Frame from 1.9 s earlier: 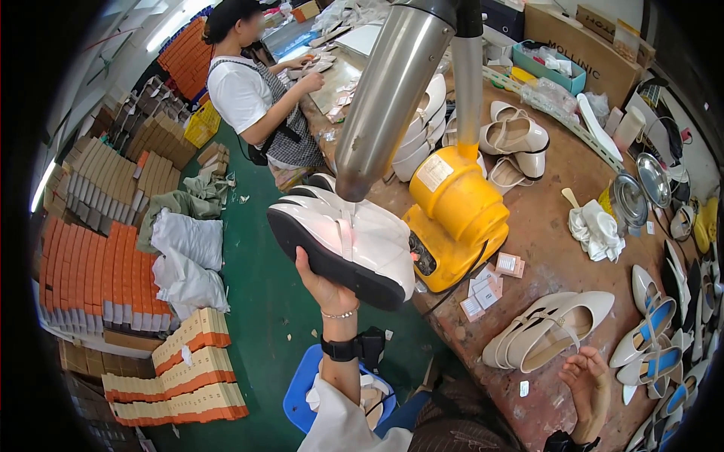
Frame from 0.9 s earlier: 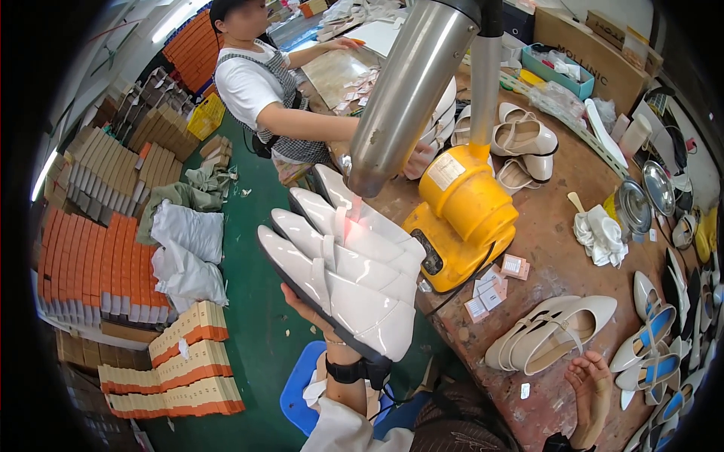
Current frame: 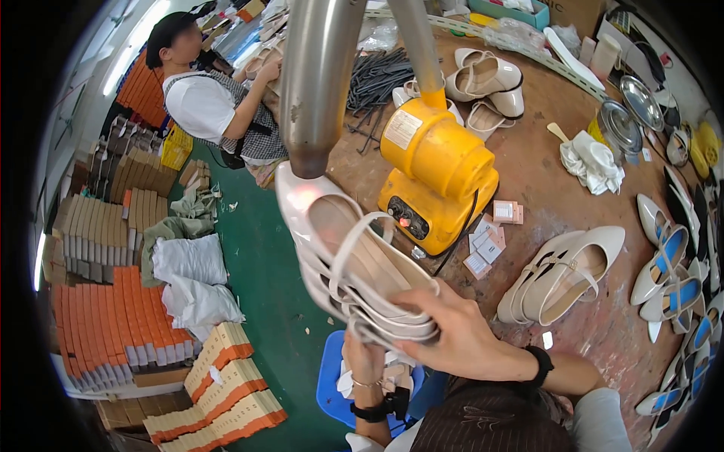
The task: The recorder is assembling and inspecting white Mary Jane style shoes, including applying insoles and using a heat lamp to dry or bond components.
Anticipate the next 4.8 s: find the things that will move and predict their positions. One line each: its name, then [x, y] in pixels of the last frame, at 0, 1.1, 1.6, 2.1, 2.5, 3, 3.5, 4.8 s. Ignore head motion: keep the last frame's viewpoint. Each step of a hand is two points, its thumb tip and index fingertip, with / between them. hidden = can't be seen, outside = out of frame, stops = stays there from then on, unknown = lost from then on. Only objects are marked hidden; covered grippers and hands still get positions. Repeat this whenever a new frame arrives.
stack of four white shoes: [353, 262] [334, 238] [315, 233] [308, 271] [448, 220] [451, 52] [466, 86] [466, 86]
stack of three white shoes: [560, 275] [560, 275] [560, 275] [560, 275] [560, 275] [560, 275] [567, 274] [317, 201]
left hand: [347, 323]/[368, 304] [312, 256]/[338, 225] [290, 253]/[317, 207] [306, 289]/[327, 252] [444, 307]/[444, 273] [467, 35]/[458, 45] [552, 241]/[546, 195] [263, 223]/[280, 193]
right hand: [407, 345]/[398, 298] [596, 301]/[594, 287] [600, 296]/[597, 286] [598, 301]/[598, 288] [603, 315]/[605, 303] [576, 346]/[567, 336] [536, 316]/[537, 284] [586, 283]/[577, 276]

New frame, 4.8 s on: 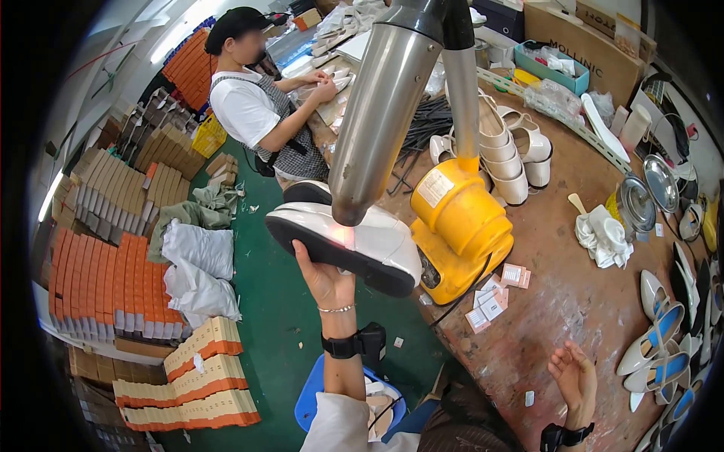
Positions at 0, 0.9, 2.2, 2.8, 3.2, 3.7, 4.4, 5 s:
stack of three white shoes: [345, 237] [364, 352] [348, 262] [328, 275] [465, 347] [471, 42] hidden hidden
pair of white shoes with blue lining: [654, 355] [654, 355] [654, 355] [654, 355] [654, 355] [654, 355] [636, 357] [600, 343]
beige and white insole: [639, 396] [639, 396] [639, 396] [639, 396] [639, 396] [639, 396] [639, 396] [644, 382]
left hand: [291, 245]/[311, 219] [329, 365]/[344, 332] [331, 280]/[364, 252] [330, 287]/[366, 261] [452, 333]/[461, 318] [475, 41]/[463, 61] [583, 207]/[593, 154] [570, 361]/[608, 356]
right hand: [576, 351]/[569, 343] [410, 401]/[418, 335] [562, 365]/[559, 359] [563, 369]/[561, 363] [552, 383]/[553, 367] [606, 415]/[615, 407] [615, 379]/[615, 381] [630, 375]/[633, 374]

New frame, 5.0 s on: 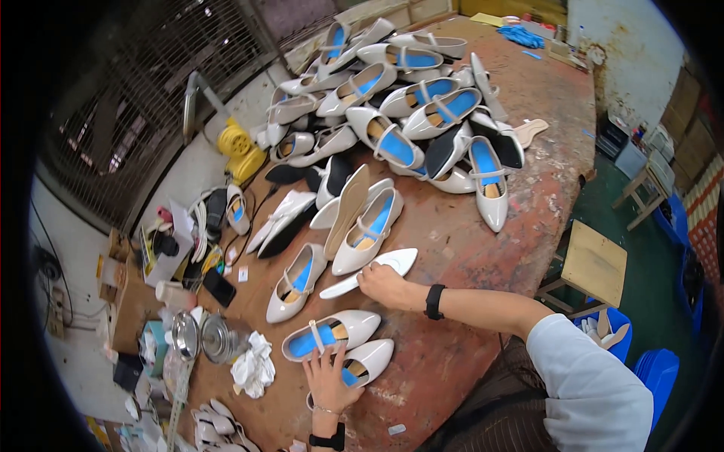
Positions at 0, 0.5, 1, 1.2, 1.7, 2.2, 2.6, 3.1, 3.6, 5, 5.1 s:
pair of white shoes with blue lining: [342, 351] [295, 350] [301, 368] stops
beige and white insole: [369, 273] [433, 199] [416, 190] [399, 243] [438, 249] [504, 232] [453, 348] [415, 390] [413, 397] [422, 378] [421, 377]
white Mary Jane shoe: [368, 232] [368, 232] [359, 252] [323, 306] [271, 347] stops
white Mary Jane shoe: [385, 139] [385, 139] [386, 151] [360, 208] [336, 309] stops
white Mary Jane shoe: [334, 181] [334, 181] [334, 181] [334, 181] [336, 180] [390, 248] [415, 395] [408, 399] [405, 402] [417, 368] [417, 368]
left hand: [361, 388]/[346, 348] [333, 343]/[300, 325] [376, 269]/[374, 265] [314, 340]/[310, 326] [325, 193]/[322, 202] [391, 337]/[373, 333] [414, 433]/[394, 429] [433, 428]/[354, 439] [436, 433]/[354, 440] [471, 401]/[460, 397] [470, 400]/[459, 396]
right hand: [372, 286]/[371, 280] [433, 184]/[424, 173] [416, 174]/[415, 172] [391, 264]/[382, 252] [458, 265]/[437, 262] [526, 214]/[488, 225] [468, 366]/[448, 360] [426, 417]/[409, 414] [422, 420]/[408, 418] [424, 378]/[407, 359] [425, 378]/[408, 358]

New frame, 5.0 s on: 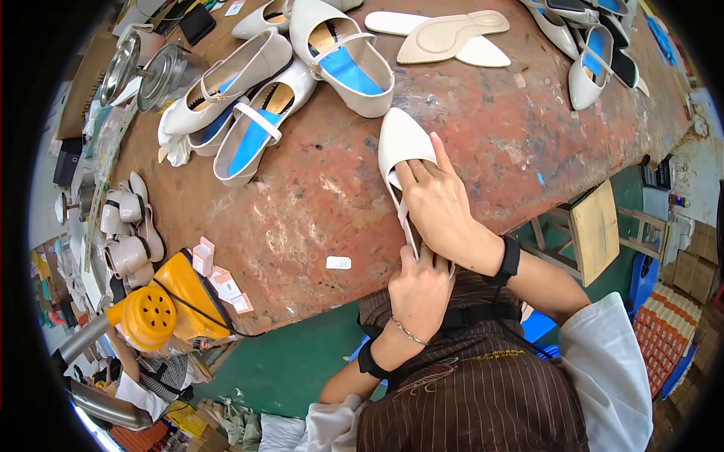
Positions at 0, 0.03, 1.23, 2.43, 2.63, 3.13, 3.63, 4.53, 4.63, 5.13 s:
white Mary Jane shoe: [414, 186] [413, 187] [370, 235] hidden hidden hidden hidden hidden hidden hidden
beige and white insole: [451, 36] [451, 36] [451, 36] [665, 181] [612, 124] [583, 118] [562, 24] [563, 27] [554, 1] outside
beige and white insole: [436, 38] [436, 38] [436, 38] [503, 82] [488, 56] stops
white Mary Jane shoe: [537, 9] [537, 9] [537, 9] [537, 9] [537, 9] [527, 7] [332, 27] stops
white Mary Jane shoe: [268, 18] [268, 18] [268, 18] [268, 18] [268, 18] [268, 18] outside outside stops
white Mary Jane shoe: [590, 66] [590, 66] [590, 66] [590, 66] [590, 66] [591, 58] [578, 36] stops
white Mary Jane shoe: [574, 10] [574, 10] [574, 10] [574, 10] [574, 10] [574, 10] [574, 7] [387, 25] outside outside
white Mary Jane shoe: outside outside outside outside outside outside outside outside outside [426, 22]
left hand: [445, 272]/[436, 259] [445, 271]/[436, 258] [392, 320]/[388, 300] [445, 58]/[429, 59] [484, 43]/[489, 17] [574, 68]/[559, 46] [315, 9]/outside outside outside [303, 11]/outside
right hand: [415, 207]/[408, 167] [416, 208]/[408, 167] [471, 78]/[465, 86] [686, 201]/[677, 179] [618, 122]/[611, 106] [586, 106]/[579, 85] [575, 28]/[567, 22] [560, 7]/outside [553, 2]/outside outside

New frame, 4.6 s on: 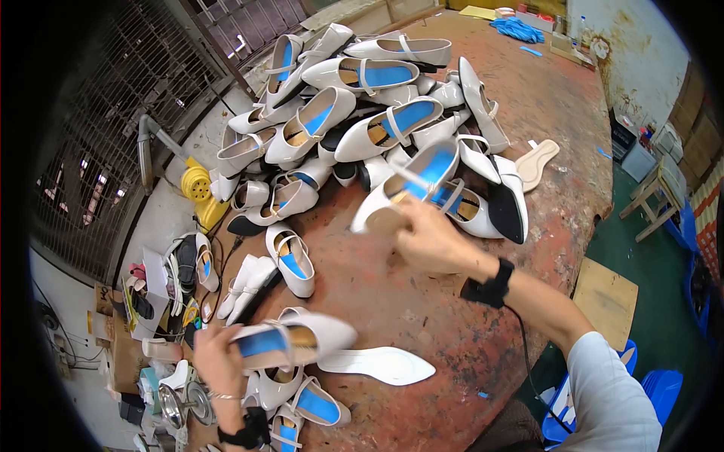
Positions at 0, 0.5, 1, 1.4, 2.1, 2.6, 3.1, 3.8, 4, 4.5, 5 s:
beige and white insole: [402, 232] [336, 215] [252, 285] [251, 227] outside outside [407, 451] outside outside outside outside
white Mary Jane shoe: [288, 340] [235, 326] [235, 326] [237, 328] [240, 341] stops
white Mary Jane shoe: [407, 186] [332, 360] stops
white Mary Jane shoe: hidden hidden [255, 256] [270, 338] [266, 352] stops
white Mary Jane shoe: [249, 193] [249, 193] [249, 193] [249, 193] [322, 421] outside outside outside outside outside outside
left hand: [230, 345]/[235, 331] [262, 390]/[245, 377] [250, 405]/[230, 387] [254, 381]/[248, 365] outside/[290, 416] outside outside outside outside outside outside
right hand: [400, 238]/[385, 221] [350, 220]/[341, 212] [273, 286]/[264, 278] [264, 232]/[266, 222] outside [439, 450]/[433, 430] outside outside outside outside outside

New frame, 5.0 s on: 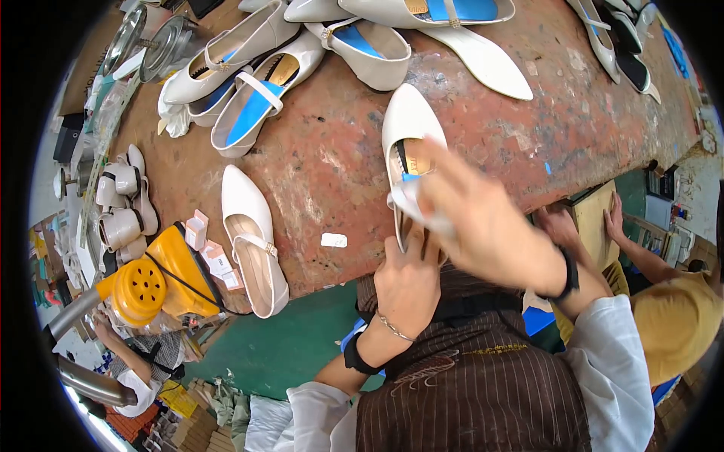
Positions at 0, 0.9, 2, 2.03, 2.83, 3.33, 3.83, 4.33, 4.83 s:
beige and white insole: [416, 209] [418, 184] [244, 249] [245, 250] [239, 259] stops
beige and white insole: [484, 60] [484, 60] [472, 91] [480, 97] [553, 113] [544, 156] [568, 178] [559, 160] [410, 210]
white Mary Jane shoe: [413, 169] [414, 167] [246, 234] [246, 235] [233, 241] stops
white Mary Jane shoe: hidden hidden hidden hidden hidden hidden [564, 14] [377, 228] [363, 230]
left hand: [429, 261]/[430, 236] [435, 262]/[432, 247] [269, 304]/[251, 281] [268, 299]/[247, 271] [320, 290]/[274, 298] [435, 167]/[443, 134] [528, 60]/[549, 55] [443, 196]/[420, 179] [375, 281]/[289, 256]
right hand: [435, 219]/[427, 195] [410, 193]/[417, 146] [468, 80]/[464, 78] [476, 85]/[467, 86] [534, 117]/[552, 83] [530, 155]/[543, 123] [571, 164]/[554, 157] [570, 177]/[545, 153] [398, 246]/[378, 240]

